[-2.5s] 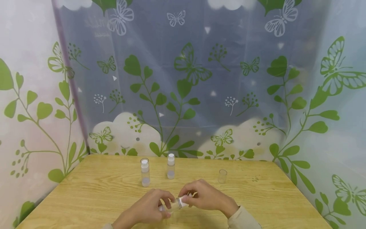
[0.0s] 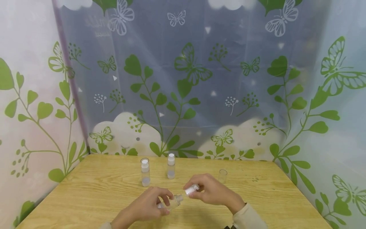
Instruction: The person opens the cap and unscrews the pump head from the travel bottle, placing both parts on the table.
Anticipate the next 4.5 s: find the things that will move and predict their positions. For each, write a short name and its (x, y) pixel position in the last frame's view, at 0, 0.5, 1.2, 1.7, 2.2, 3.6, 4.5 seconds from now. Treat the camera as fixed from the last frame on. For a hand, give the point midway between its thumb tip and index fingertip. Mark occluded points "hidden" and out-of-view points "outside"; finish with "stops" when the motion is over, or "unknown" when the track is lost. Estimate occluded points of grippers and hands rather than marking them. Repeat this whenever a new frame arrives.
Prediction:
white pump head: (192, 190) (208, 182) (218, 174) (229, 171) (237, 172) (242, 178) (241, 180)
right hand: (186, 189) (200, 183) (212, 172) (221, 169) (230, 171) (235, 173) (233, 175)

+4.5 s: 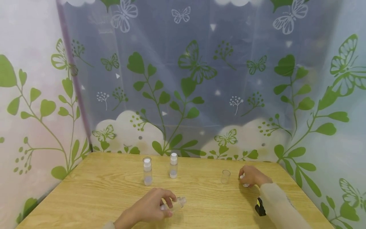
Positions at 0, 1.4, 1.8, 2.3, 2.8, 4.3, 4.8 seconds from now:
clear travel bottle body: (174, 204) (204, 170) stops
left hand: (176, 203) (205, 171) (205, 170) (205, 169) (206, 167) (198, 166) (182, 174)
right hand: (237, 176) (237, 177) (237, 177) (236, 177) (236, 177) (237, 171) (228, 171)

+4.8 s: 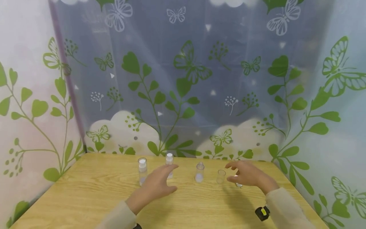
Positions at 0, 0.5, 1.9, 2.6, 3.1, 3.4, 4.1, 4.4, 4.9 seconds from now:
clear travel bottle with white pump: (143, 172) (143, 172) (144, 173) (155, 181) (167, 195) (172, 199) (177, 209) (177, 210) (177, 212)
clear plastic cap: (142, 163) (142, 163) (142, 164) (160, 171) (177, 187) (183, 194) (187, 206) (189, 207) (189, 210)
left hand: (178, 175) (161, 181) (148, 174) (157, 187) (167, 198) (170, 203) (174, 210) stops
right hand: (224, 171) (207, 170) (195, 175) (195, 176) (194, 187) (193, 192) (189, 200) (190, 203) (188, 206)

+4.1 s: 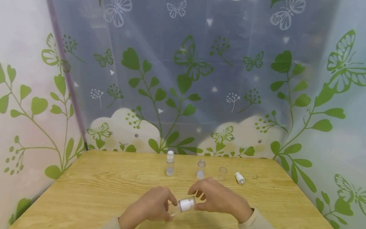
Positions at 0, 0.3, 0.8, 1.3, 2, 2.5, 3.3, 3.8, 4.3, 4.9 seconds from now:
clear plastic cap: (189, 204) (190, 205) (191, 208) (191, 209) (192, 211) (192, 210) (196, 205) (197, 203) (199, 198) (214, 190)
right hand: (190, 198) (191, 201) (190, 204) (190, 205) (186, 208) (185, 209) (194, 202) (194, 201) (195, 196) (206, 190)

